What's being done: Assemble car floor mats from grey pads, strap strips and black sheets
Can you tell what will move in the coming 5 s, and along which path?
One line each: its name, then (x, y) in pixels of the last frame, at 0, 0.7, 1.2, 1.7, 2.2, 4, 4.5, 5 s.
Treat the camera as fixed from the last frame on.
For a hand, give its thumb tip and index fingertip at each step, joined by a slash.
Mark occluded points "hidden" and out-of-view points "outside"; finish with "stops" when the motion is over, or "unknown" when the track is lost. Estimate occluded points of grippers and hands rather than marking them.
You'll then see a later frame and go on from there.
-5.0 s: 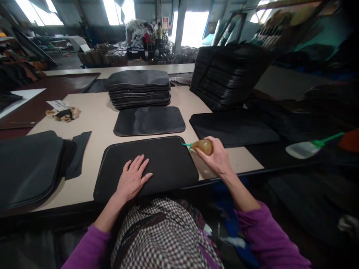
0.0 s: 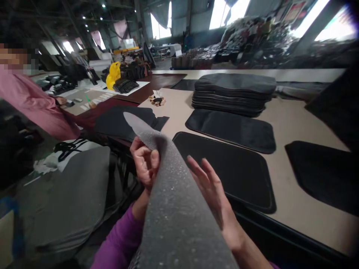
grey foam pad: (177, 205) (185, 186) (192, 160) (213, 185) (234, 210) (203, 159) stops
left hand: (157, 151)/(157, 149) (168, 142)/(166, 139) (185, 141)/(186, 141) (161, 157)/(160, 147) (171, 154)/(170, 156) (180, 145)/(175, 138) unknown
right hand: (199, 242)/(204, 163) (183, 244)/(218, 172) (213, 192)/(225, 172) unknown

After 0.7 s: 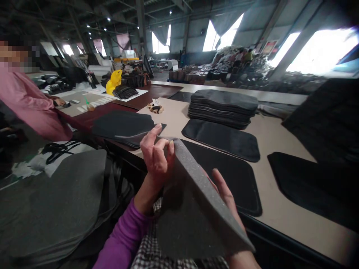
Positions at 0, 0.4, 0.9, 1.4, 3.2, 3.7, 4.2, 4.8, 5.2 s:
grey foam pad: (185, 187) (190, 163) (208, 187) (227, 213) (196, 165) (196, 163) (195, 164) (198, 164) (201, 166)
left hand: (172, 145)/(171, 142) (189, 144)/(190, 143) (162, 160)/(160, 151) (171, 157)/(169, 160) (178, 150)/(173, 144) unknown
right hand: (185, 238)/(215, 172) (211, 191)/(220, 174) unknown

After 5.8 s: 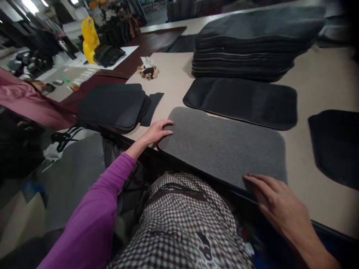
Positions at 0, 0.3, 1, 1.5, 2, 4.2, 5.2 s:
left hand: (172, 132)/(173, 124) (171, 135)/(173, 127) (166, 134)/(170, 127) (220, 162)/(217, 141) (185, 141)/(178, 125) (212, 160)/(211, 141) (201, 156)/(200, 141)
right hand: (253, 188)/(244, 178) (254, 189)/(245, 179) (260, 194)/(245, 178) stops

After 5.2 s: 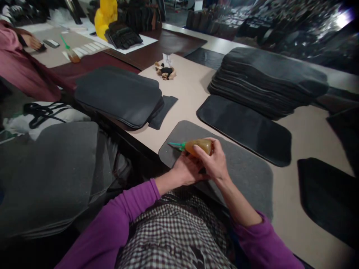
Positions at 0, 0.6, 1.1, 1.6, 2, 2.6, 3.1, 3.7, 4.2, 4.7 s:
amber glue bottle with green nozzle: (197, 147) (190, 158) (209, 139) (206, 129) (218, 129) (250, 148) (277, 162) (334, 194) (343, 227) outside
right hand: (194, 147)/(204, 141) (187, 157)/(194, 150) (206, 144)/(212, 130) (201, 133)/(207, 121) (212, 132)/(222, 122) (244, 149)/(257, 140) (269, 163)/(285, 155) (319, 189)/(344, 189) (332, 221)/(353, 226) outside

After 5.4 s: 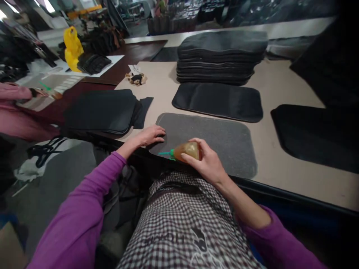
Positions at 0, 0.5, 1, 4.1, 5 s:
amber glue bottle with green nozzle: (186, 152) (191, 152) (253, 173) outside outside
black strap strip: hidden hidden hidden (186, 109) (243, 171)
left hand: (163, 140)/(166, 135) (163, 143)/(166, 136) (164, 142)/(165, 135) (185, 135)/(192, 131) (250, 208)/(258, 199)
right hand: (182, 155)/(189, 143) (184, 155)/(188, 142) (250, 174)/(256, 161) unknown

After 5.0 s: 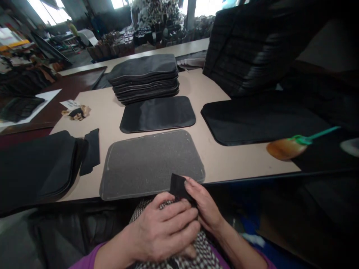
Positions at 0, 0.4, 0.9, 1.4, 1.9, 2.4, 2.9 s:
black strap strip: (182, 191) (187, 187) (175, 180) (164, 211) (181, 194) (176, 169) (172, 162)
left hand: (188, 240)/(194, 223) (177, 181)/(174, 171) (163, 147)/(159, 148) (165, 175)/(169, 179) (165, 162)/(175, 167) (163, 139)/(161, 141) (163, 135)/(162, 135)
right hand: (185, 184)/(177, 179) (187, 177)/(186, 174) (183, 189)/(182, 181) (197, 193)/(174, 185) (178, 188)/(175, 192) (184, 183)/(184, 171) (179, 179)/(181, 178)

